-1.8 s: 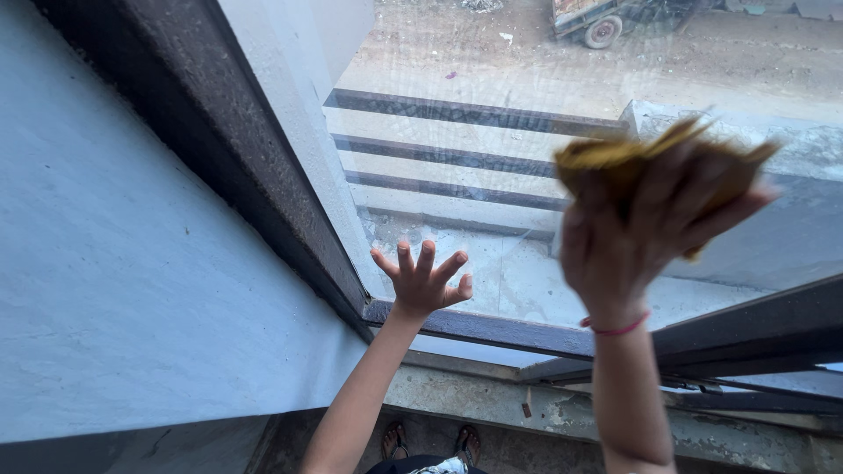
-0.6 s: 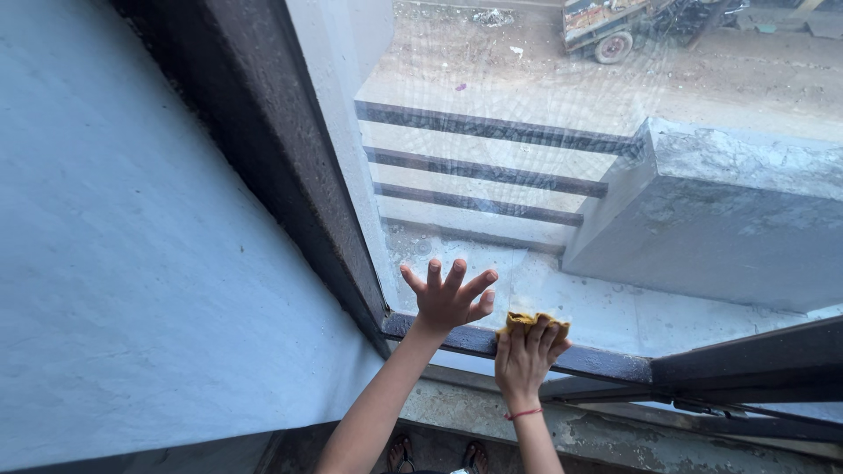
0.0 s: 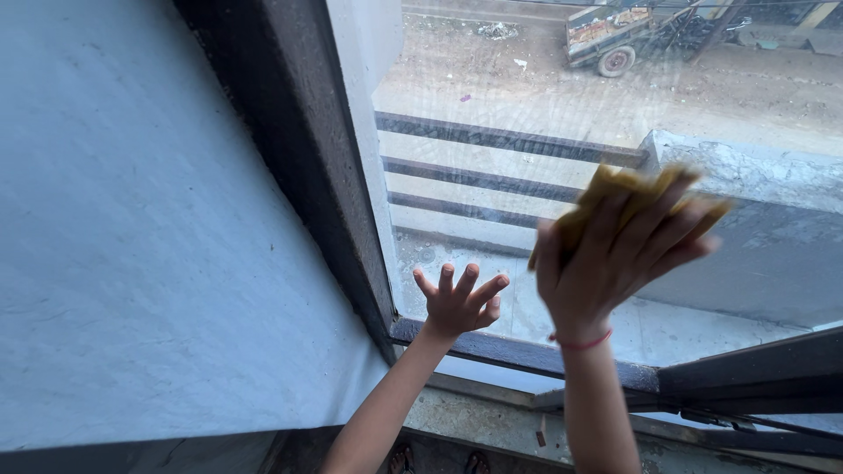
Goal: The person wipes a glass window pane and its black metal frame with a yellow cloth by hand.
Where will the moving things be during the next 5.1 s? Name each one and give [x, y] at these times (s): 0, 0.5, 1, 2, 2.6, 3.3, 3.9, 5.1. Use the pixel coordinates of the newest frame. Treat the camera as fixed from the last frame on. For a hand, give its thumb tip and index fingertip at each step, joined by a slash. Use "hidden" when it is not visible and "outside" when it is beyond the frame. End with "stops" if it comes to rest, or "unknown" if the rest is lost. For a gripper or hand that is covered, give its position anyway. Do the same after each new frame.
yellow cloth: [630, 211] [644, 148] [512, 310] [588, 109] [503, 257] [477, 300] [466, 301] [473, 182]
left hand: [493, 292]/[504, 276] [492, 292]/[503, 274] [481, 293]/[495, 275] [482, 294]/[481, 274] [472, 320]/[459, 312] [456, 313]/[446, 305] [489, 330]/[480, 301] [515, 227]/[490, 174]
right hand: [549, 231]/[625, 193] [579, 182]/[648, 131] [478, 318]/[500, 305] [525, 157]/[582, 91] [479, 258]/[523, 229] [454, 322]/[460, 295] [488, 314]/[492, 303] [593, 305]/[627, 282]

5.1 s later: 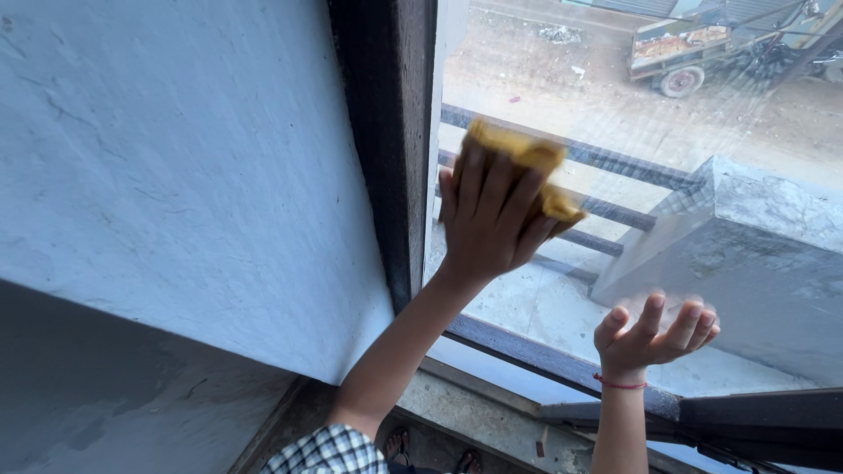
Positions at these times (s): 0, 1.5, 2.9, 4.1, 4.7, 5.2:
yellow cloth: [519, 169] [505, 92] [529, 115] [512, 317] [546, 373] [555, 394]
left hand: [553, 220]/[538, 163] [562, 156]/[533, 70] [579, 164]/[563, 88] [527, 335]/[537, 326] [528, 338]/[572, 341] [532, 357]/[567, 374]
right hand: [617, 315]/[659, 296] [617, 321]/[657, 305] [609, 320]/[647, 303] [606, 319]/[643, 301] [614, 387]/[611, 373] [578, 388]/[619, 370]

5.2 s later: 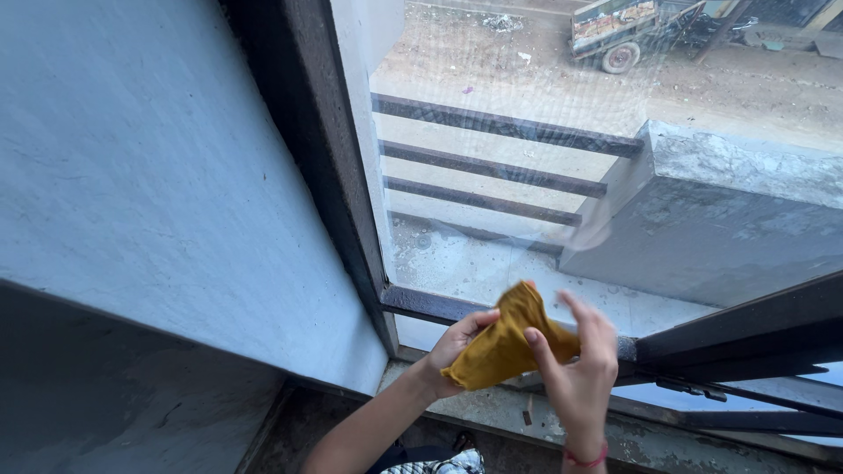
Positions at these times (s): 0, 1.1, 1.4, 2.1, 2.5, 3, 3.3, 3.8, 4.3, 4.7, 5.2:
yellow cloth: [514, 340] [555, 228] [547, 237] [528, 243] [613, 285] [634, 266] [675, 306] [838, 250] [776, 287] [693, 309] [707, 303]
left hand: [491, 312]/[525, 322] [516, 221]/[500, 205] [499, 224]/[485, 205] [461, 259]/[443, 233] stops
right hand: [530, 328]/[564, 306] [537, 241]/[561, 221] [532, 250]/[543, 232] [478, 244]/[516, 221] [592, 277]/[648, 279] [585, 259]/[623, 253] [642, 294]/[696, 293] [770, 243]/outside [699, 274]/[787, 261] [643, 297]/[714, 294] [654, 298]/[726, 290]

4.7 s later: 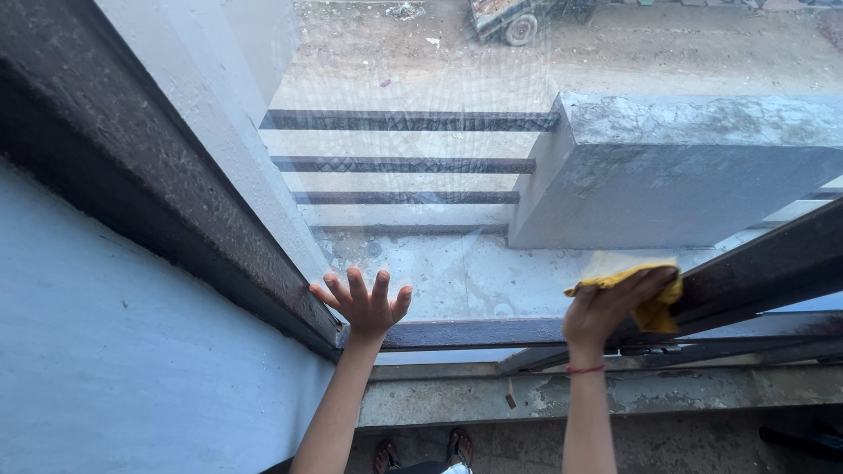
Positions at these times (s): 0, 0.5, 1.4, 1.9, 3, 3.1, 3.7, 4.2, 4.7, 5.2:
yellow cloth: [636, 290] [647, 282] [585, 287] [639, 230] [769, 162] [760, 170] [565, 172] [418, 177] [671, 182] [715, 210]
right hand: [589, 287]/[652, 271] [600, 286]/[661, 266] [528, 293]/[588, 277] [549, 237]/[643, 216] [741, 163]/[802, 130] [719, 165]/[816, 143] [493, 187]/[548, 141] [347, 195]/[359, 142] [640, 205]/[679, 142] [701, 210]/[714, 194]

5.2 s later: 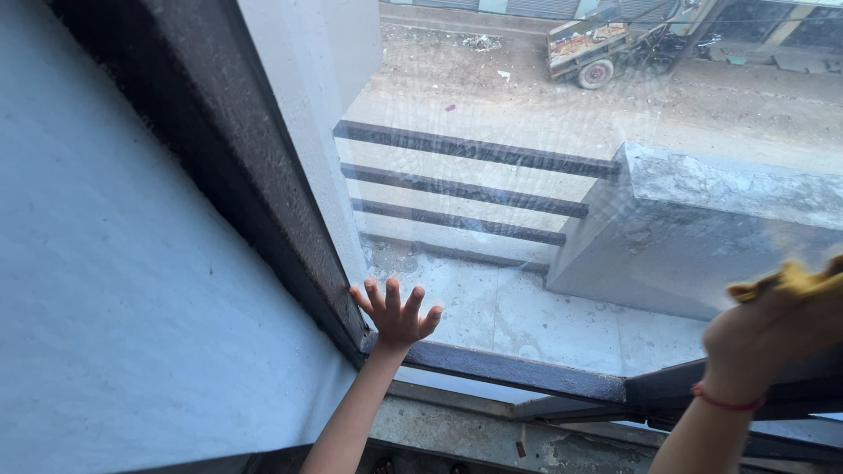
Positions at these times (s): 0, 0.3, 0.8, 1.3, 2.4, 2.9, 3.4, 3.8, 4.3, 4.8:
yellow cloth: [790, 287] [712, 338] [650, 363] [834, 285] [487, 193] [723, 256] [767, 285] [648, 201] [357, 133] [386, 254]
left hand: [439, 309]/[420, 287] [439, 309]/[420, 287] [440, 312]/[422, 290] [440, 313]/[421, 291] [439, 309]/[420, 287] [441, 311]/[422, 289] [441, 311]/[422, 290] [442, 309]/[421, 289] [438, 290]/[403, 254] [441, 295]/[416, 263]
right hand: [775, 285]/[792, 269] [650, 331]/[712, 325] [615, 356]/[658, 351] [776, 284]/outside [432, 213]/[453, 160] [659, 261]/[731, 213] [759, 291]/[800, 266] [602, 193]/[661, 169] [295, 165]/[264, 97] [341, 276]/[328, 238]

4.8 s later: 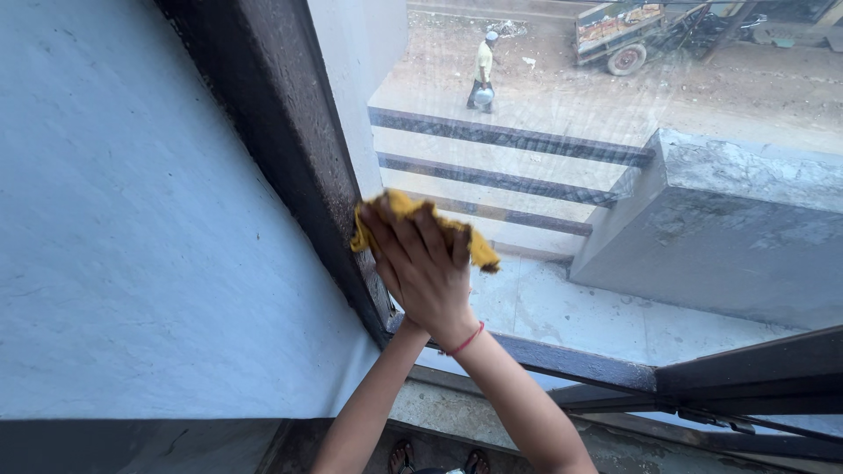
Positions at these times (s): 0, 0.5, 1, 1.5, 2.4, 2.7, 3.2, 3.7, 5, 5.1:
yellow cloth: [424, 229] [438, 202] [525, 258] [712, 155] [623, 325] outside outside [663, 357] outside outside
left hand: [470, 277]/[448, 244] [462, 272]/[430, 250] [470, 291]/[453, 265] [471, 292]/[454, 267] [468, 294]/[451, 269] stops
right hand: [378, 249]/[369, 210] [388, 226]/[376, 188] [467, 266]/[481, 235] [586, 186]/[661, 118] [556, 322]/[619, 315] [712, 253]/outside [721, 273]/outside [604, 353]/[664, 348] outside outside

